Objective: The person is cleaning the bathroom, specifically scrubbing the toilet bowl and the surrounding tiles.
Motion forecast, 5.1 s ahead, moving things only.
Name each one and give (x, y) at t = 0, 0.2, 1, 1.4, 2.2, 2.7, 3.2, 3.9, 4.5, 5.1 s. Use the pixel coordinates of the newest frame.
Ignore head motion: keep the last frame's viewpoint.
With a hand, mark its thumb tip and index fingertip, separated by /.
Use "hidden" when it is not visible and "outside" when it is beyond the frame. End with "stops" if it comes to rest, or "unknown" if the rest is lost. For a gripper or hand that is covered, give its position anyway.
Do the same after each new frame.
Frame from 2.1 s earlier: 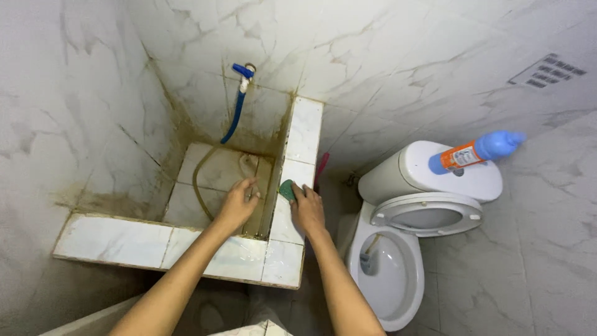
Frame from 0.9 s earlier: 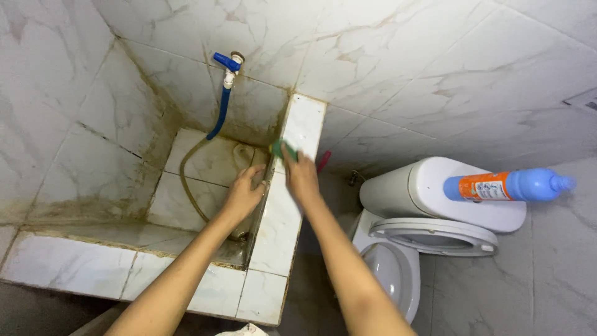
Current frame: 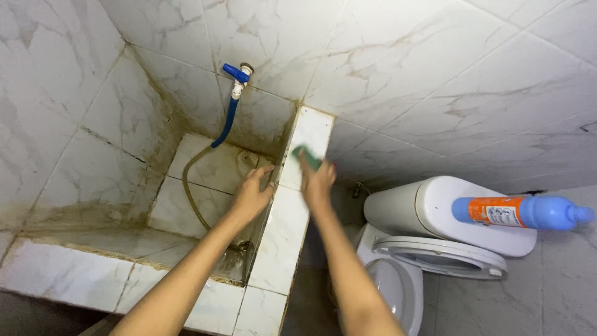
green and yellow scrub sponge: (306, 157) (313, 122) (328, 122) (304, 114) (330, 128) (325, 134) (311, 115) (301, 175) (295, 214) (281, 248)
left hand: (271, 185)/(270, 167) (277, 175)/(276, 156) (279, 174)/(280, 156) (280, 175)/(280, 157) (280, 177)/(280, 159) (280, 181)/(280, 162) (279, 182)/(279, 162) (275, 190)/(276, 171) (273, 214)/(275, 195) (267, 241)/(271, 219)
right hand: (303, 166)/(299, 153) (307, 135)/(304, 119) (324, 135)/(326, 118) (304, 123)/(308, 110) (326, 139)/(328, 120) (322, 145)/(322, 128) (311, 120)/(315, 108) (305, 188)/(290, 169) (302, 229)/(283, 208) (286, 262)/(272, 241)

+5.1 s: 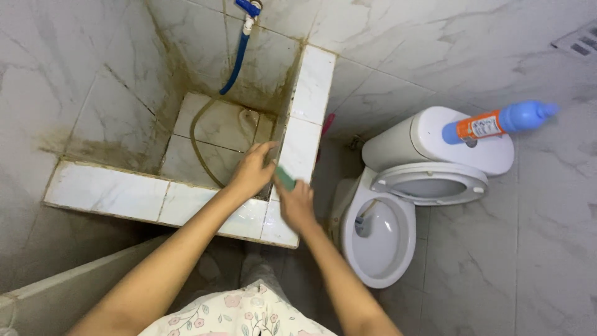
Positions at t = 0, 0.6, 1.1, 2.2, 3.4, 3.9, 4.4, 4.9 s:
green and yellow scrub sponge: (284, 178) (278, 207) (243, 196) (216, 189) (288, 218) (231, 212) (258, 202) (282, 192)
left hand: (273, 163)/(275, 143) (261, 172)/(264, 153) (235, 176)/(235, 155) (192, 165)/(189, 143) (219, 180)/(220, 158) (223, 179)/(225, 158) (225, 181)/(228, 160) (234, 181)/(235, 162)
right hand: (288, 191)/(275, 171) (272, 215)/(270, 196) (237, 212)/(232, 192) (206, 205)/(205, 193) (269, 223)/(281, 217) (237, 232)/(221, 213) (197, 234)/(194, 225) (211, 232)/(204, 217)

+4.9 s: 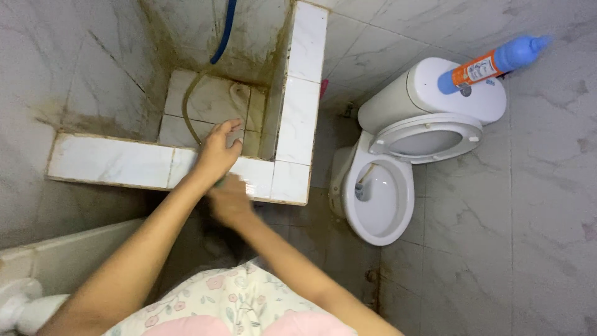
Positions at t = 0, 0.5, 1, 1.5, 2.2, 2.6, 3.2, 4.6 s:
green and yellow scrub sponge: (287, 152) (309, 142) (309, 128) (297, 134) (321, 71) (306, 94) (307, 70) (322, 70)
left hand: (239, 140)/(239, 121) (260, 136)/(262, 118) (276, 121)/(277, 103) (284, 104)/(284, 87) (296, 84)/(296, 67) (294, 81)/(293, 65) (289, 82)/(287, 66) (269, 87)/(265, 71)
right hand: (219, 194)/(211, 180) (297, 152)/(297, 132) (305, 142)/(295, 122) (306, 146)/(285, 125) (316, 85)/(312, 74) (307, 98)/(301, 87) (305, 73)/(302, 68) (320, 84)/(313, 65)

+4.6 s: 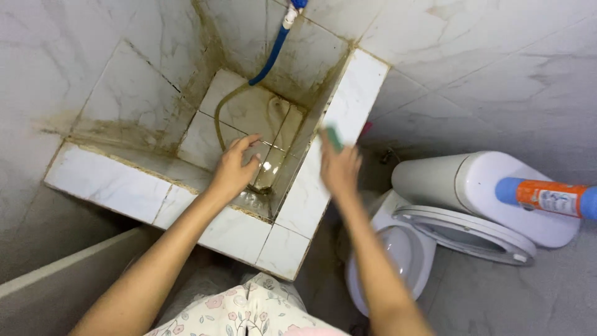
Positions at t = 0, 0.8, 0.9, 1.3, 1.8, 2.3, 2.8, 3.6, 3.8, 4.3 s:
green and yellow scrub sponge: (331, 138) (290, 229) (266, 213) (173, 210) (151, 198) (197, 217) (178, 207) (140, 160) (114, 145) (110, 154)
left hand: (258, 156)/(259, 135) (169, 213)/(168, 191) (158, 223)/(156, 201) (116, 246)/(113, 222) (121, 233)/(113, 211) (116, 229)/(102, 213) (109, 235)/(98, 216) (91, 242)/(79, 220) stops
right hand: (325, 153)/(322, 131) (276, 237)/(277, 217) (256, 218)/(258, 219) (176, 227)/(162, 206) (163, 218)/(140, 208) (211, 225)/(187, 233) (191, 217)/(163, 216) (151, 178)/(123, 170) (129, 165)/(100, 151) (118, 175)/(107, 159)

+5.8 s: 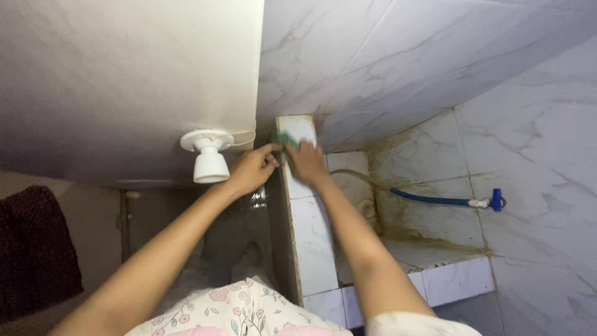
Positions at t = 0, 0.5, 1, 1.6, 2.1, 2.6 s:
green and yellow scrub sponge: (286, 142) (291, 138) (294, 171) (297, 145) (329, 197) (312, 158)
left hand: (274, 163)/(280, 148) (274, 166)/(279, 151) (274, 170)/(282, 155) (277, 176)/(285, 160) (278, 178)/(286, 164) (286, 176)/(294, 162)
right hand: (290, 163)/(287, 147) (289, 156)/(289, 143) (291, 186)/(291, 172) (292, 159)/(297, 143) (316, 202)/(326, 186) (300, 171)/(309, 157)

